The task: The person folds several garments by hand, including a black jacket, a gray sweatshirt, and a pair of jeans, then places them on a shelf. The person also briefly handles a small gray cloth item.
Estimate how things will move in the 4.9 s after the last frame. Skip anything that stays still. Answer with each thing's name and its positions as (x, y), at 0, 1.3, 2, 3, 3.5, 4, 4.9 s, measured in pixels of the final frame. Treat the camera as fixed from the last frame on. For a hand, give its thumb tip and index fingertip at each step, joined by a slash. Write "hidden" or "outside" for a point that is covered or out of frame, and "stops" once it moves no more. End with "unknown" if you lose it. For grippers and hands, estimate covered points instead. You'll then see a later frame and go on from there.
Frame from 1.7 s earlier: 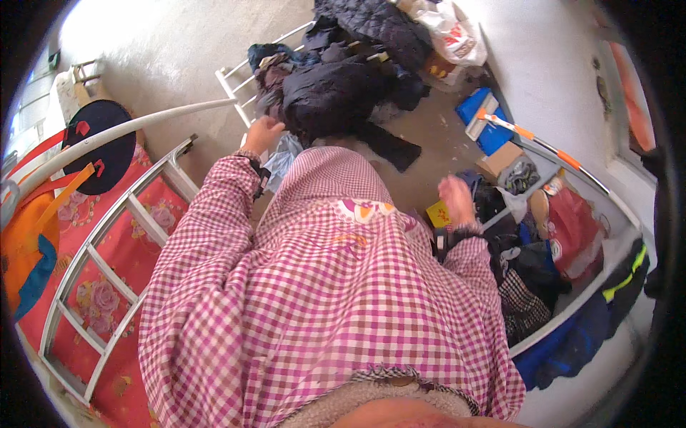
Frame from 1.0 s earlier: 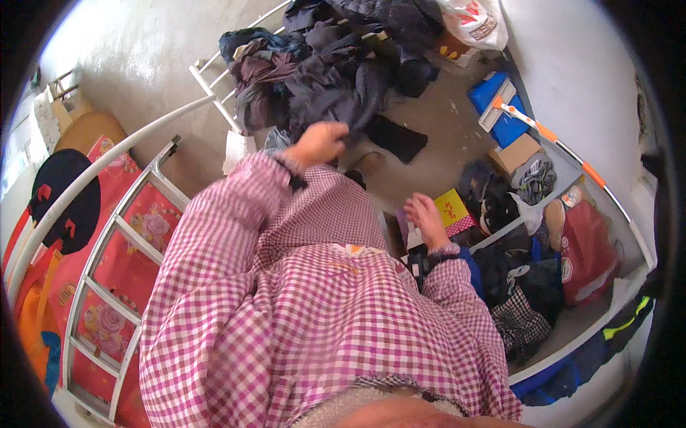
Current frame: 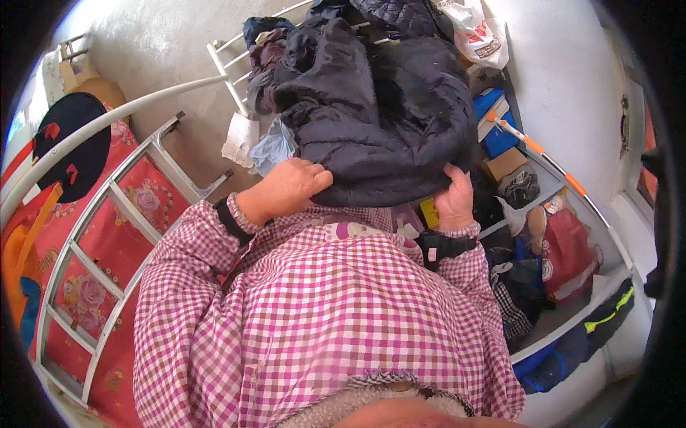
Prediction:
black jacket with red piping: (375, 120) (478, 226) (379, 170) (370, 132) (230, 210) (229, 173) (322, 117)
dark gray sweatshirt with cream lining: hidden (361, 67) (361, 67) (361, 67) (361, 67) (361, 67) (373, 58)
left hand: (314, 198)/(323, 185) (384, 225)/(391, 217) (321, 234)/(316, 224) (375, 210)/(382, 169) (151, 323)/(139, 280) (205, 234)/(197, 224) (342, 65)/(340, 45)
right hand: (447, 160)/(446, 139) (518, 265)/(532, 248) (499, 210)/(500, 183) (401, 216)/(386, 188) (417, 187)/(411, 175) (433, 170)/(428, 165) (358, 105)/(354, 100)

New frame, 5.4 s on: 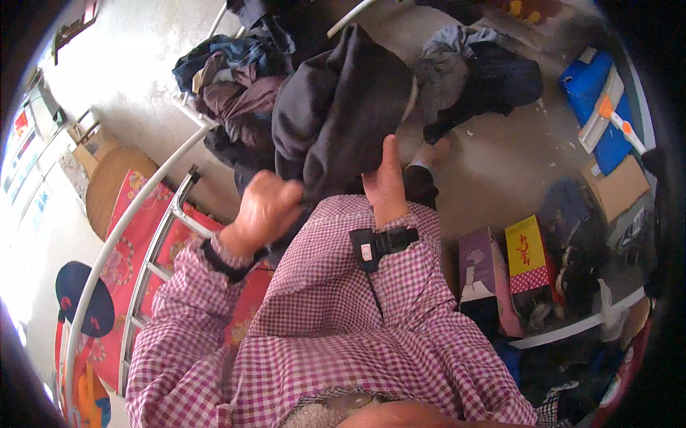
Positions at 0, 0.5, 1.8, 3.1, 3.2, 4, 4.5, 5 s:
dark gray sweatshirt with cream lining: (343, 112) (278, 138) (287, 164) (238, 166) stops
dark navy pants: (491, 86) (491, 86) (491, 86) (491, 86) (491, 86) (499, 83) (270, 136) (312, 144)
light gray cloth: (445, 70) (445, 70) (445, 70) (445, 70) (445, 70) (407, 62) (377, 93) (445, 60)
left hand: (301, 205)/(293, 196) (267, 183)/(251, 159) (300, 256)/(304, 239) (439, 117)/(435, 101) (434, 123)/(433, 112) (468, 92)/(466, 81) (235, 157)/(234, 154) (316, 213)/(320, 199)
right hand: (372, 142)/(377, 133) (298, 206)/(291, 171) (291, 216)/(279, 202) (420, 150)/(427, 143) (425, 148)/(433, 142) (354, 169)/(356, 154) (311, 183)/(325, 162) (332, 154)/(342, 133)

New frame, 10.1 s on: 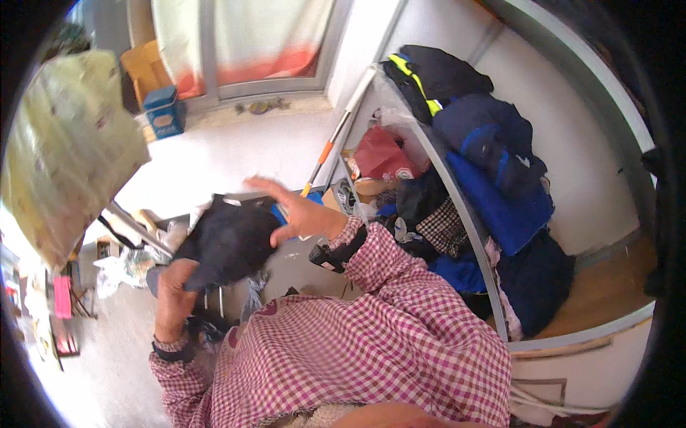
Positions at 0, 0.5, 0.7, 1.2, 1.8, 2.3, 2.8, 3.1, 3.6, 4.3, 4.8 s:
dark navy pants: (227, 242) (306, 211) (310, 218) (510, 143) (560, 220) stops
black quilted puffer jacket: (160, 299) (160, 299) (160, 299) (160, 299) (160, 299) (160, 299) (160, 299) (173, 250) (185, 277) (210, 258) (304, 211)
left hand: (192, 277)/(192, 266) (282, 216)/(267, 175) (277, 200)/(278, 193) (262, 207)/(262, 212) (238, 240)/(235, 242) (220, 344)/(223, 349) (218, 300)/(226, 305) (214, 274)/(215, 278) (271, 295)/(269, 302) (254, 281)/(238, 275) (283, 229)/(265, 206)
right hand: (272, 247)/(253, 189) (324, 186)/(312, 180) (334, 207)/(323, 193) (540, 168)/(558, 161) (524, 169)/(527, 166) (320, 243)/(317, 245) (333, 278)/(333, 280) (351, 274)/(352, 275) (253, 278)/(254, 282) (299, 237)/(276, 229) (330, 170)/(320, 159)

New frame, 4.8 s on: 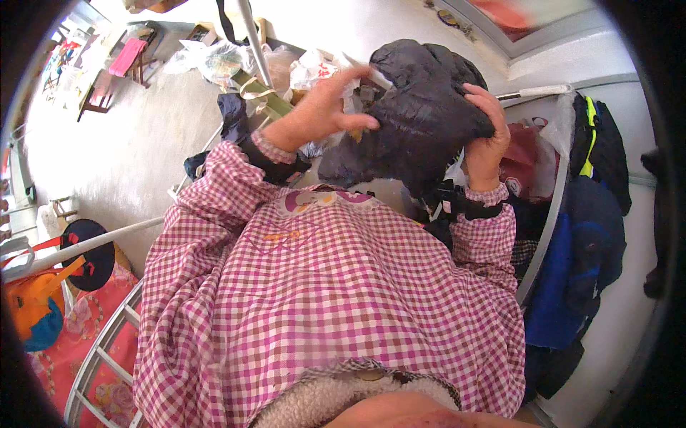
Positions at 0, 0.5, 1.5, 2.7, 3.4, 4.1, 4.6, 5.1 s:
black quilted puffer jacket: (413, 120) (455, 139) (375, 98) (378, 135) (444, 118) (354, 125) (345, 119) (343, 123)
left hand: (375, 118)/(376, 81) (404, 200)/(420, 175) outside (319, 77)/(319, 69) (408, 100)/(414, 98) (359, 93)/(375, 94) (353, 86)/(370, 88) (352, 87)/(365, 88)
right hand: (469, 111)/(470, 91) (490, 95)/(485, 78) (410, 71)/(399, 62) (456, 98)/(447, 84) (499, 106)/(497, 97) (366, 147)/(380, 125) (368, 135)/(380, 116) (389, 140)/(384, 127)

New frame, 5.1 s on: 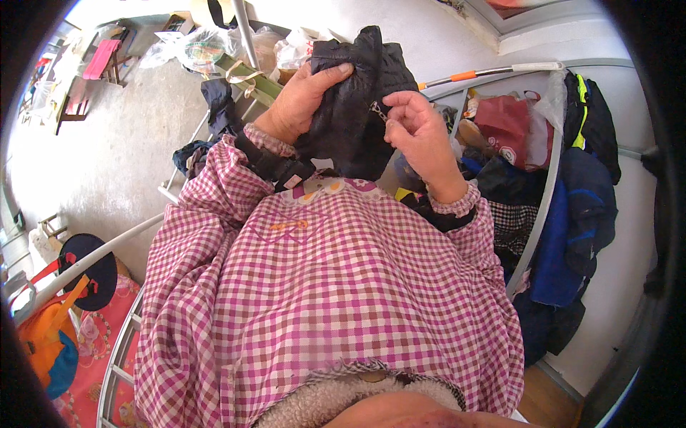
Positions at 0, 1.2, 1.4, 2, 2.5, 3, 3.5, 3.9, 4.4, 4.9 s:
black quilted puffer jacket: (356, 107) (358, 125) (362, 121) (343, 105) (319, 126) (335, 148) (399, 150) (464, 174) (577, 204) (551, 133)
left hand: (349, 66)/(362, 67) (362, 99)/(371, 91) (370, 134)/(369, 106) (367, 139)/(345, 122) (366, 154)/(346, 150) (352, 190)/(329, 186) (369, 156)/(362, 104) (449, 151)/(459, 146) (586, 139)/(603, 133) (616, 75)/(614, 69)
right hand: (389, 120)/(383, 106) (383, 128)/(384, 120) (389, 123)/(393, 116) (363, 134)/(366, 127) (385, 120)/(386, 114) (410, 119)/(402, 110) (424, 184)/(423, 170) (476, 209)/(498, 192) (534, 260)/(553, 247) (640, 205)/(648, 210)

